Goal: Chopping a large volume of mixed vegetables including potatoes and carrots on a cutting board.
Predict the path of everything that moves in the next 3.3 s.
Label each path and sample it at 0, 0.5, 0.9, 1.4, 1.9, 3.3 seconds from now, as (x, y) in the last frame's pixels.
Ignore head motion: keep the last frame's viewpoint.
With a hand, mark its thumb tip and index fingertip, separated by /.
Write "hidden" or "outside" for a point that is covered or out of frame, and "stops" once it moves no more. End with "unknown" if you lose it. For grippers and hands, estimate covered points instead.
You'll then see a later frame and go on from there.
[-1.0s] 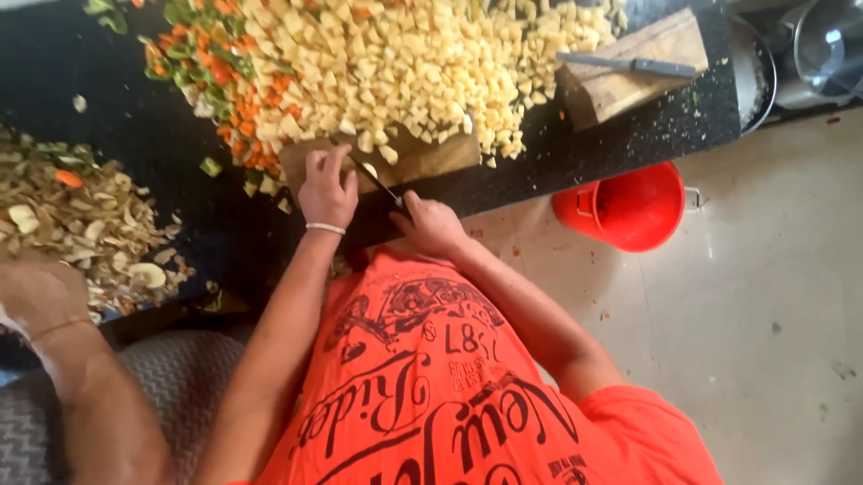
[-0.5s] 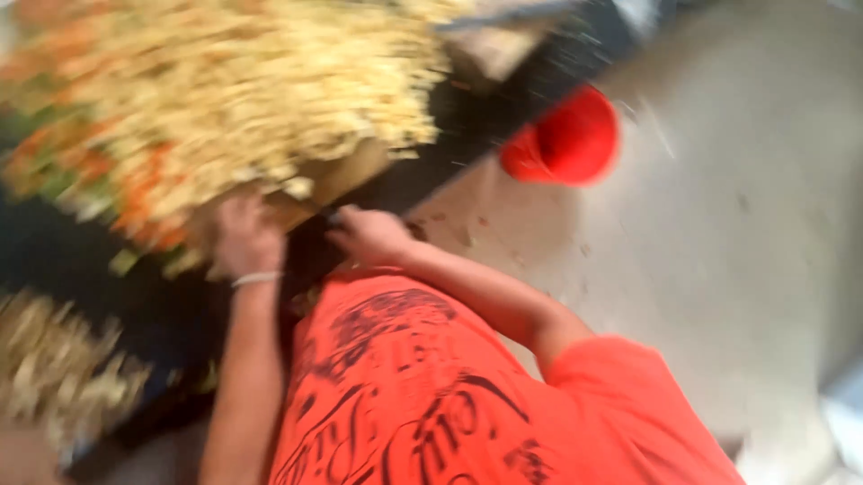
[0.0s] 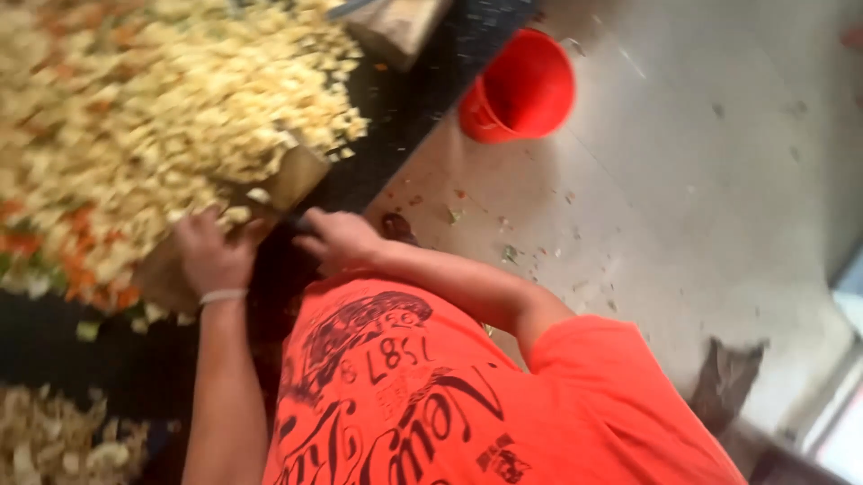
black-handled chopping knife: (279, 214) (264, 219) (253, 250) (248, 140) (252, 158) (337, 178)
left hand: (254, 221)/(216, 211) (149, 235)/(142, 226) (161, 269)/(126, 271) (200, 328)/(151, 310) (159, 313)/(110, 307) (221, 203)/(189, 181)
right hand: (296, 242)/(308, 229) (304, 254)/(319, 238) (299, 266)/(310, 247) (289, 188)/(308, 184) (283, 210)/(298, 206) (357, 220)/(370, 211)

